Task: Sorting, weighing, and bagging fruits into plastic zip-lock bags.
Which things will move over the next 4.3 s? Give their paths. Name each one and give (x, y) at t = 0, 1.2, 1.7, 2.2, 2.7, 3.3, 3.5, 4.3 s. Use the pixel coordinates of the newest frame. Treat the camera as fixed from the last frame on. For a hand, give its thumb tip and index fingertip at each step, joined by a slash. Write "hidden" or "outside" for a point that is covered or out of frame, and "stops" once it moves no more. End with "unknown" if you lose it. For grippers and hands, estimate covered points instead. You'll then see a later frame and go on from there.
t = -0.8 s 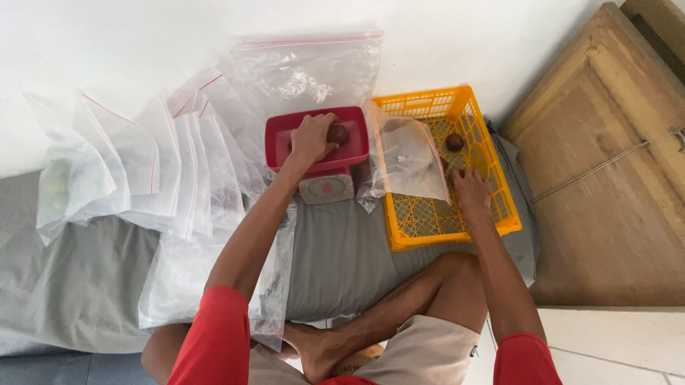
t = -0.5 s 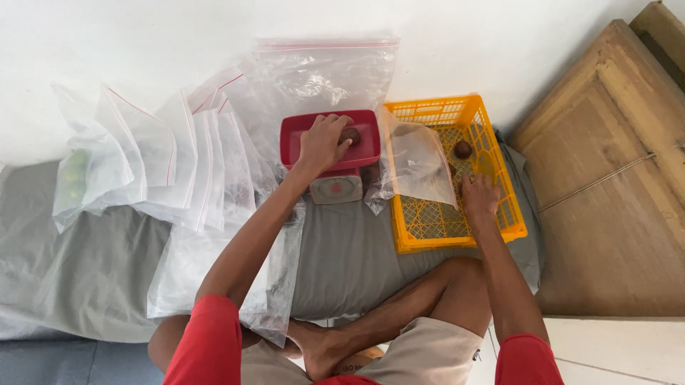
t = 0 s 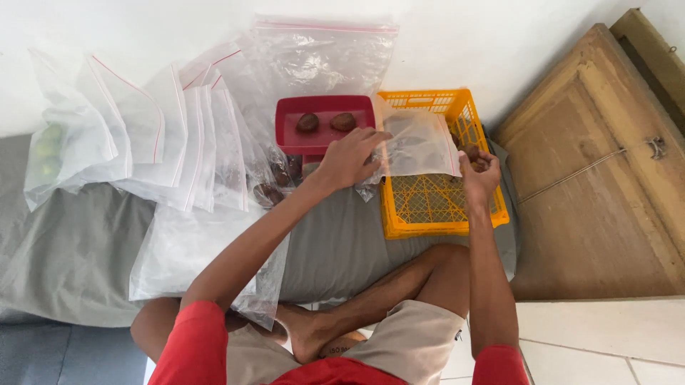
brown oval fruit: (478, 164) (303, 135) (306, 137) (305, 137) (303, 138) (303, 138) (303, 138) hidden
brown oval fruit: hidden (440, 162) (440, 162) (443, 168) (434, 165) (388, 168) (381, 160) (338, 127)
left hand: (381, 163)/(389, 141) (307, 138)/(305, 113) (306, 144)/(308, 127) (343, 133)/(338, 122) (403, 179)/(409, 148) (375, 181)/(389, 165) (379, 178)/(392, 160) (340, 139)/(340, 117)
right hand: (463, 158)/(477, 156) (451, 159)/(452, 150) (446, 186)/(440, 154) (443, 178)/(449, 160) (449, 157)/(440, 168) (399, 156)/(386, 171) (395, 150)/(382, 163) (431, 177)/(432, 176)

